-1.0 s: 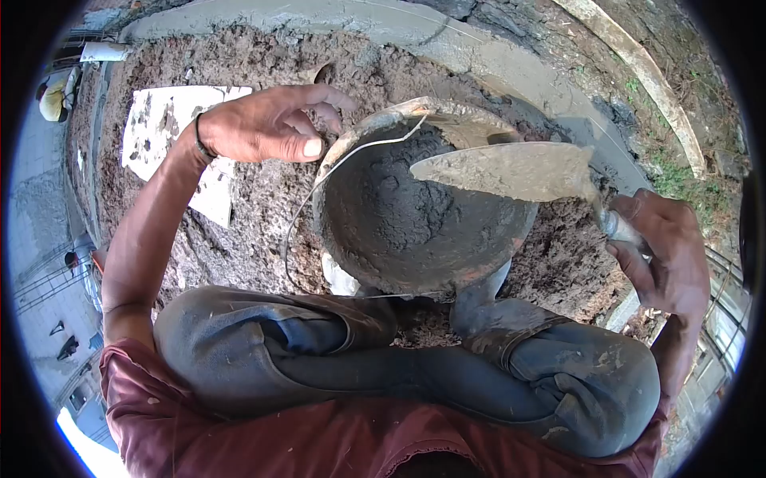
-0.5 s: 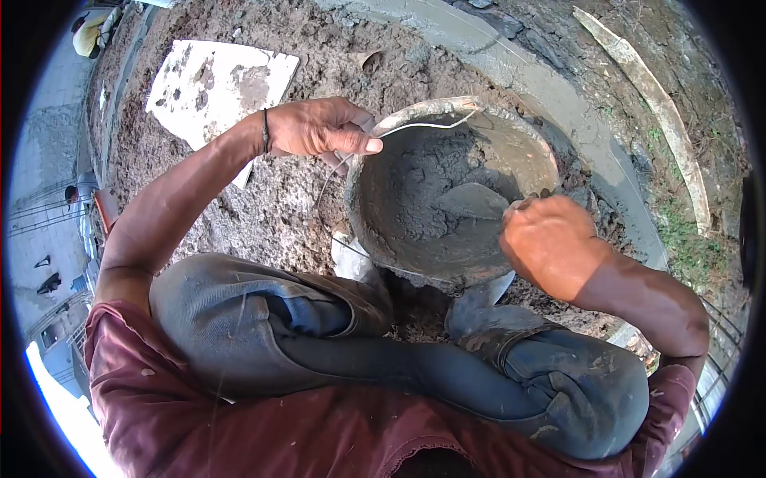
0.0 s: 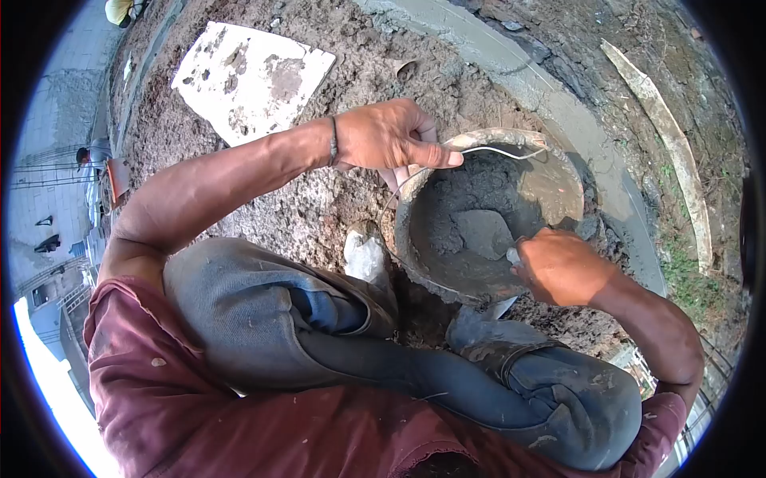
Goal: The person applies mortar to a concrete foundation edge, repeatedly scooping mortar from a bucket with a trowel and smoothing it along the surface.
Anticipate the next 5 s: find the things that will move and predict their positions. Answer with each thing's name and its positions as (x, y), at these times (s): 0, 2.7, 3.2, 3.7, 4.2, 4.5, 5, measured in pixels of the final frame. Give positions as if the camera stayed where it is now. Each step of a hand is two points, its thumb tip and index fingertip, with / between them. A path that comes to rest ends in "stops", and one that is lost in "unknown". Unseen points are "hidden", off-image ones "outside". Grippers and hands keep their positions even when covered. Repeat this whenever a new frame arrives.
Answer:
steel trowel with pale handle: (487, 234) hidden hidden (508, 204) (543, 193) (601, 120) (617, 108)
mortar bucket with wire handle: (488, 215) hidden hidden (486, 198) (473, 205) stops

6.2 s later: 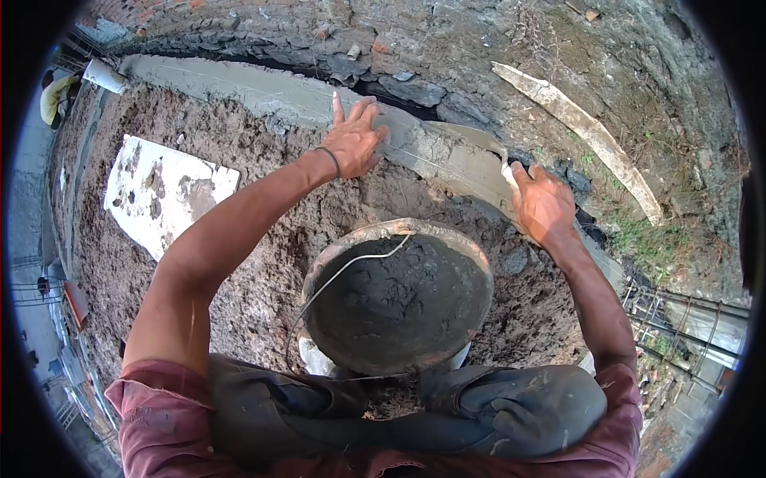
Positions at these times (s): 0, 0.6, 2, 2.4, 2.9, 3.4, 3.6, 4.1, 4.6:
steel trowel with pale handle: (476, 139) (460, 151) (468, 166) (488, 103) (474, 139) (572, 209) (579, 182) (502, 135) (449, 157)
left hand: (372, 155)/(380, 130) (375, 155)/(379, 133) (379, 153)/(385, 126) (380, 149)/(386, 122) (380, 149)/(384, 125) (380, 148)/(382, 127) (383, 143)/(386, 122) (340, 130)/(345, 100) (267, 156)/(272, 128)
right hand: (519, 189)/(522, 167) (503, 168)/(500, 159) (516, 176)/(509, 172) (540, 147)/(536, 136) (498, 181)/(496, 185) (583, 241)/(582, 238) (594, 220)/(595, 214) (531, 154)/(527, 161) (468, 193)/(476, 185)

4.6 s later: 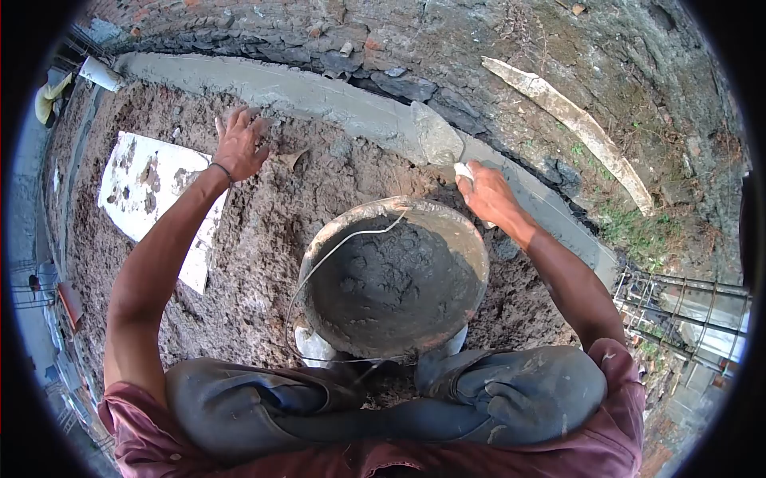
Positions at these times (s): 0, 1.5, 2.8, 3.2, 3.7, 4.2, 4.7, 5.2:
steel trowel with pale handle: (442, 142) (485, 186) (475, 163) (529, 209) (534, 213) (528, 211) (534, 238) (536, 235)
left hand: (264, 144)/(269, 117) (284, 142)/(293, 113) (264, 152)/(272, 124) (277, 145)/(287, 115) stops
right hand: (461, 176)/(468, 169) (487, 229)/(495, 224) (484, 201)/(489, 205) (527, 250)/(525, 252) (527, 248)/(530, 251) (522, 250)/(528, 250) (529, 277)/(532, 280) (529, 269)/(530, 271)

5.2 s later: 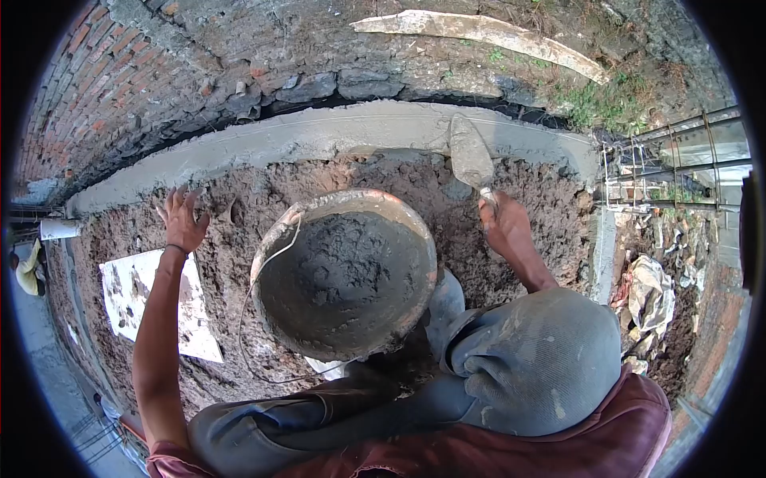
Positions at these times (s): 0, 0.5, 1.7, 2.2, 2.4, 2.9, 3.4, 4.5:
steel trowel with pale handle: (472, 161) (461, 170) (381, 207) (343, 254) (369, 265) (392, 288) (432, 245) (513, 155)
mortar bucket with wire handle: (343, 275) (343, 275) (343, 275) (344, 273) (355, 265) (375, 266) (351, 272) (349, 275)
left hand: (204, 214)/(198, 187) (203, 215)/(197, 190) (248, 311)/(248, 258) (260, 279)/(258, 284) (281, 270)/(270, 283) (310, 266)/(293, 282) (258, 279)/(249, 274) (272, 121)/(272, 111)
right hand: (481, 199)/(485, 200) (475, 213)/(481, 216) (484, 214)/(463, 186) (403, 252)/(388, 237) (423, 259)/(421, 251) (455, 294)/(439, 273) (506, 268)/(488, 249) (551, 197)/(543, 180)

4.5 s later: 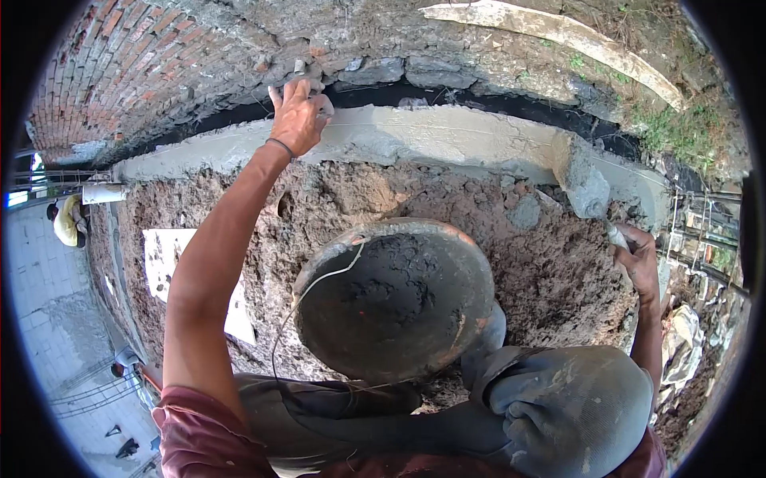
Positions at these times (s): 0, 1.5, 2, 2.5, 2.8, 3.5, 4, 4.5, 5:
steel trowel with pale handle: (588, 191) (585, 178) (581, 175) (607, 173) (593, 173) (554, 201) (539, 198) (529, 194) (527, 200)
left hand: (326, 117)/(326, 106) (266, 120)/(263, 114) (283, 126)/(282, 120) (272, 112)/(270, 107) (275, 112)/(272, 106) (277, 117)/(275, 106) stops
right hand: (617, 248)/(613, 227) (617, 238)/(613, 218) (617, 236)/(613, 216) (633, 230)/(632, 206) (619, 215)/(619, 194) (561, 246)/(559, 262) (545, 251)/(541, 264) (534, 249)/(536, 256) (540, 256)/(544, 262)

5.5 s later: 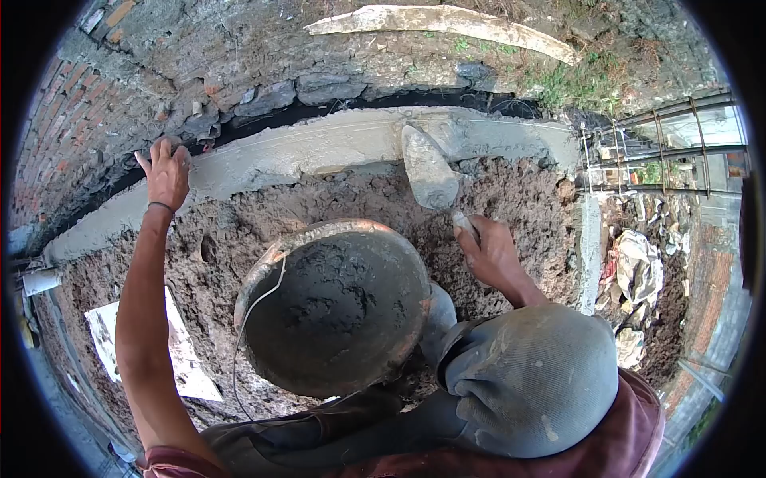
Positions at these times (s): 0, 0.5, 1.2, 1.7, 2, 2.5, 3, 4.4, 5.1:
steel trowel with pale handle: (432, 178) (475, 165) (427, 165) (412, 174) (495, 158) (455, 165) (482, 168) (517, 107) (377, 109)
right hand: (462, 227)/(469, 233) (491, 207)/(495, 213) (450, 207)/(455, 214) (439, 215)/(446, 219) (505, 196)/(508, 208) (471, 204)/(472, 222) (498, 216)/(502, 214) (546, 123)/(543, 112) (422, 121)/(420, 122)

